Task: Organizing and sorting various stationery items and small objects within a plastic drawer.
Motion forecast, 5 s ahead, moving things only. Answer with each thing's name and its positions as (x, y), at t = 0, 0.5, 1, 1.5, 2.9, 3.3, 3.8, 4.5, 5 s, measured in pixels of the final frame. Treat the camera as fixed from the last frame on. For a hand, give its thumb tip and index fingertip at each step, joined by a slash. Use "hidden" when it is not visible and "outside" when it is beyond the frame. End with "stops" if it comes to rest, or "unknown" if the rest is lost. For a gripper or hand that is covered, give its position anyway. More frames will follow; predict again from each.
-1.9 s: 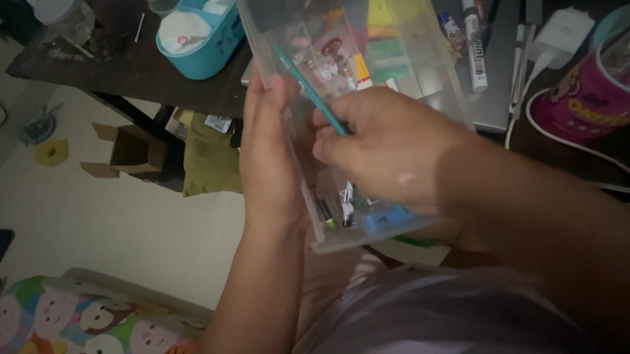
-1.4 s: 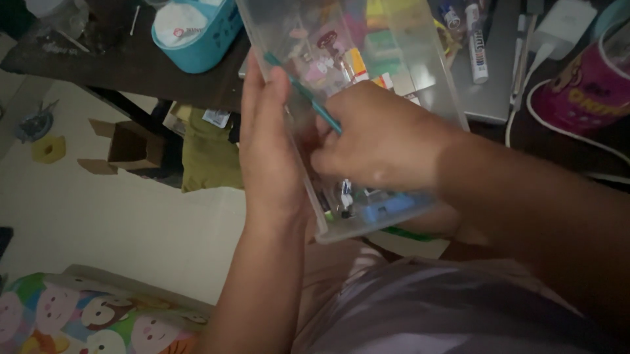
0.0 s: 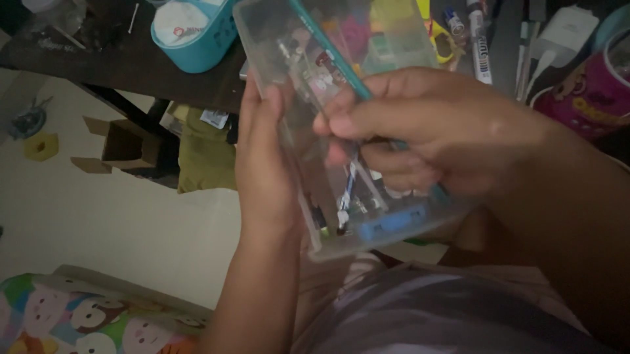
clear plastic drawer with blue handle: (350, 116) (352, 115) (354, 115) (353, 114) (349, 107) (353, 107) (343, 101) (337, 105) (337, 108)
teal pencil: (368, 98) (379, 107) (383, 108) (381, 107) (355, 156) (357, 159) (354, 160) (353, 166) (350, 175)
thin clear pen: (335, 128) (344, 144) (345, 142) (346, 132) (323, 157) (326, 159) (322, 160) (326, 166) (322, 171)
small clear packet of pink and purple charms: (323, 67) (322, 71) (324, 70) (329, 70) (320, 71) (325, 70) (316, 69) (311, 73) (309, 77)
white eraser with orange sleeve: hidden (362, 72) (365, 71) (367, 69) (357, 69) (357, 70) (346, 67) (340, 71) (339, 73)
left hand: (265, 91)/(267, 54) (270, 90)/(274, 46) (270, 90)/(274, 51) (267, 86)/(286, 46) (263, 84)/(275, 40) (271, 88)/(265, 52) (263, 86)/(253, 56) (264, 89)/(250, 56) (263, 92)/(255, 60)
right hand: (348, 120)/(327, 133) (358, 132)/(344, 152) (361, 128)/(340, 145) (358, 123)/(329, 132) (310, 155)/(340, 197) (319, 154)/(343, 183) (314, 158)/(337, 184) (314, 164)/(336, 194) (309, 172)/(326, 202)

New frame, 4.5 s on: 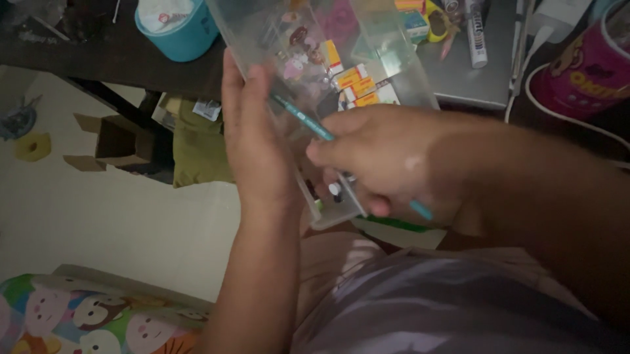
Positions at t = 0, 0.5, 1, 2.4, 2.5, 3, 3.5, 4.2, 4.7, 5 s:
clear plastic drawer with blue handle: (330, 90) (329, 94) (324, 93) (357, 75) (358, 75) (360, 64) (349, 58) (363, 58) (346, 58) (346, 61)
teal pencil: (348, 152) (345, 161) (340, 160) (494, 22) (497, 20) (503, 4) outside outside (456, 18) (456, 22)
thin clear pen: (320, 153) (316, 158) (313, 162) (456, 32) (459, 27) (472, 19) (471, 25) (472, 25) hidden hidden
small clear packet of pink and purple charms: (301, 57) (299, 61) (292, 65) (321, 40) (325, 36) (332, 26) (330, 8) (338, 19) (323, 14) (322, 16)
round pink sharpener: hidden hidden hidden (426, 121) (427, 120) (430, 108) (427, 101) (431, 104) (419, 102) (418, 105)
blue and white patterned pencil: hidden hidden hidden (355, 136) (357, 132) (359, 121) (356, 114) (362, 115) (350, 115) (349, 117)
short black pencil with green end: hidden hidden hidden (324, 175) (325, 173) (327, 160) (326, 152) (330, 150) (320, 151) (319, 154)
white eraser with orange sleeve: (332, 55) (331, 57) (321, 56) (356, 36) (359, 32) (364, 19) (360, 9) (369, 15) (355, 15) (353, 15)
left hand: (253, 74)/(238, 42) (252, 78)/(244, 46) (246, 83)/(229, 57) (272, 50)/(261, 26) (276, 43)/(262, 20) (281, 25)/(261, 10) (273, 11)/outside (290, 12)/(271, 6) (271, 14)/(256, 4) (268, 18)/(252, 6)
right hand: (308, 151)/(331, 181) (303, 159)/(321, 190) (307, 159)/(324, 183) (448, 32)/(450, 66) (448, 34)/(453, 68) (467, 21)/(447, 43) (456, 24)/(479, 6) (463, 9)/(477, 12) (456, 17)/outside (447, 22)/(459, 10)

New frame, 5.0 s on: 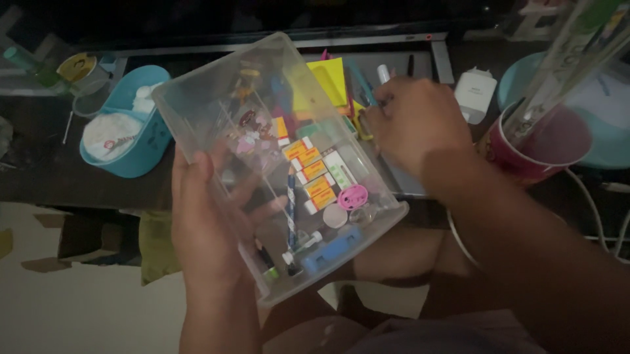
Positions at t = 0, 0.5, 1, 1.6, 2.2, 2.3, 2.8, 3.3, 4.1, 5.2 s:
clear plastic drawer with blue handle: (281, 167) (281, 168) (286, 158) (284, 168) (305, 180) (305, 179) (302, 187) (295, 184) (284, 178) (373, 191)
teal pencil: (380, 110) (377, 113) (372, 127) hidden hidden hidden hidden hidden hidden hidden
small clear packet of pink and purple charms: (252, 134) (253, 136) (257, 131) (263, 139) (274, 138) (277, 139) (282, 144) (287, 148) (303, 189) (437, 180)
round pink sharpener: (352, 198) (353, 199) (354, 195) (359, 212) (365, 232) (367, 230) (361, 234) (358, 232) (351, 227) (435, 244)
blue and white patterned pencil: (291, 216) (292, 218) (292, 210) (295, 229) (301, 237) (302, 237) (298, 242) (295, 238) (286, 238) (367, 245)
short black pencil with green end: (266, 259) (266, 260) (267, 253) (266, 265) (271, 272) (271, 274) (268, 278) (263, 276) (258, 276) (334, 279)
white eraser with orange sleeve: (281, 129) (282, 132) (284, 125) hidden hidden hidden hidden hidden (273, 259) (350, 265)
left hand: (194, 156)/(189, 130) (196, 156)/(190, 128) (197, 149)/(193, 119) (206, 162)/(201, 125) (226, 169)/(219, 127) (225, 170)/(215, 129) (223, 173)/(217, 132) (215, 174)/(212, 133) (201, 174)/(204, 136) (306, 170)/(287, 144)
right hand: (371, 113)/(381, 100) (366, 119)/(374, 111) (376, 92)/(378, 82) (309, 193)/(291, 163) (290, 190)/(253, 119) (287, 189)/(251, 128) (301, 200)/(284, 155) (293, 177)/(298, 173) (300, 203)/(303, 190) (457, 179)/(459, 157)

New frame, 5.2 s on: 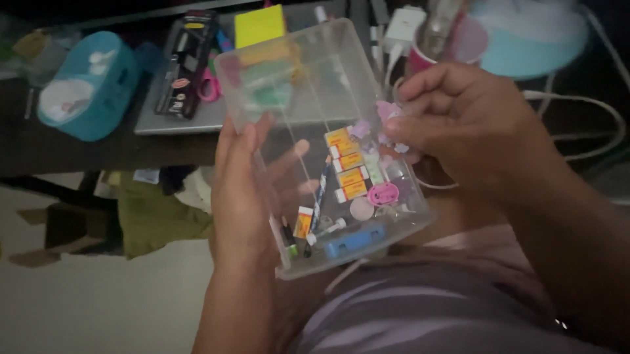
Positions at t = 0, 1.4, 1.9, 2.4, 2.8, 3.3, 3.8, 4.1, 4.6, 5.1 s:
clear plastic drawer with blue handle: (320, 149) (375, 137) (371, 143) (349, 148) (341, 150) (334, 152) (328, 152) (333, 151) (339, 153) (345, 159)
small clear packet of pink and purple charms: (382, 133) (494, 96) (491, 96) stops
round pink sharpener: (383, 194) (441, 180) (434, 188) (416, 193) (411, 192) (397, 168) (402, 181) (393, 193) hidden hidden
blue and white patterned pencil: (319, 202) (377, 191) (370, 198) (354, 203) (349, 205) (346, 203) (341, 205) (343, 207) (342, 221) (338, 220)
short black pencil with green end: (288, 237) (351, 225) (343, 231) (328, 239) (323, 238) (320, 237) (316, 239) (316, 241) stops
white eraser with orange sleeve: (303, 222) (364, 211) (356, 217) (341, 223) (337, 223) (332, 224) (328, 225) (329, 227) stops
left hand: (242, 130)/(233, 111) (313, 120)/(293, 94) (308, 125)/(287, 97) (288, 134)/(267, 107) (281, 138)/(268, 111) (272, 142)/(264, 116) (268, 145)/(264, 120) (273, 145)/(261, 118) (276, 146)/(266, 116) (278, 148)/(268, 117)
right hand: (397, 127)/(400, 106) (504, 88)/(523, 82) (478, 85)/(489, 83) (425, 191)/(397, 150) (414, 215)/(392, 186) (398, 187)/(389, 158) (392, 200)/(382, 170) (379, 210)/(378, 201) (361, 220)/(336, 204) (360, 222)/(347, 213)

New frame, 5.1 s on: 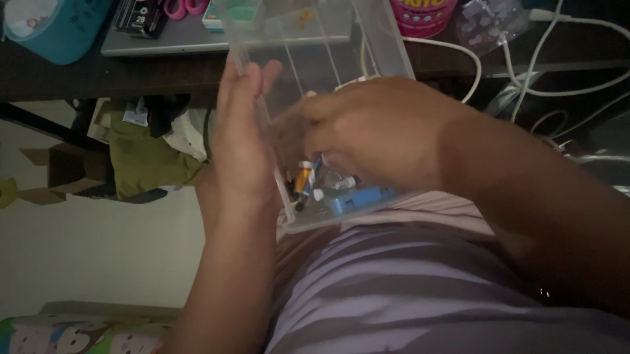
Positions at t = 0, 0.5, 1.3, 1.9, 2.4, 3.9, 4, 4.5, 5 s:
blue and white patterned pencil: (317, 165) (360, 160) (322, 174) (362, 174) (356, 179) (346, 184) (339, 190) stops
short black pencil with green end: (292, 191) (295, 193) (298, 196) (304, 196) (300, 198) (296, 194) (297, 198) (299, 193) (308, 193)
white eraser with orange sleeve: (303, 177) (313, 183) (309, 190) (339, 178) (321, 169) (361, 73) (363, 76) stops
left hand: (245, 75)/(239, 44) (247, 75)/(243, 46) (255, 75)/(251, 46) (259, 78)/(255, 50) (251, 75)/(245, 46) (240, 73)/(236, 41) (240, 74)/(235, 45) (238, 68)/(236, 40) (242, 72)/(237, 42)
right hand: (340, 167)/(327, 158) (368, 163)/(319, 147) (318, 191)/(308, 168) (353, 192)/(320, 181) (328, 194)/(318, 164) (342, 171)/(296, 176) (333, 185)/(298, 192) (321, 183)/(298, 186) (334, 186)/(320, 185)

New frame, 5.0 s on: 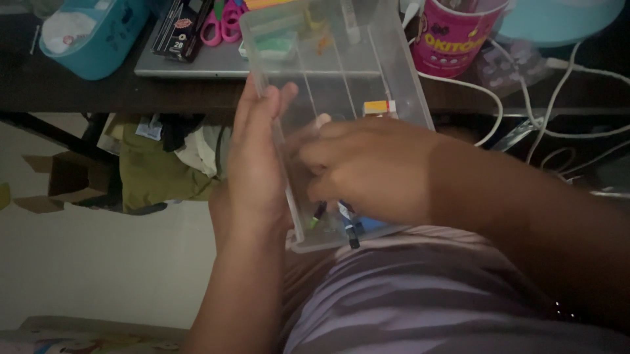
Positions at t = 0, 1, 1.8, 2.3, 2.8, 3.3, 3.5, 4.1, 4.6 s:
clear plastic drawer with blue handle: (342, 118) (358, 120) (354, 103) (376, 85) (375, 76) (374, 81) (373, 78) (367, 80) (367, 84)
blue and white patterned pencil: (345, 208) (352, 213) (370, 165) (432, 98) outside (498, 1) outside outside outside
short black pencil with green end: (320, 211) (325, 206) (341, 154) (391, 72) outside outside hidden hidden hidden
white eraser with orange sleeve: (379, 107) (394, 107) hidden hidden (418, 49) (419, 50) (418, 48) (412, 51) (411, 54)
left hand: (266, 96)/(262, 68) (288, 93)/(275, 65) (281, 77)/(276, 46) (291, 37)/(285, 9) (296, 20)/(294, 7) (302, 22)/(297, 4) (300, 20)/(297, 4) (294, 25)/(287, 5) (290, 29)/(293, 16)
right hand: (345, 206)/(331, 204) (350, 203)/(335, 205) (380, 174)/(360, 168) (395, 100)/(396, 66) outside (527, 4)/outside outside outside outside

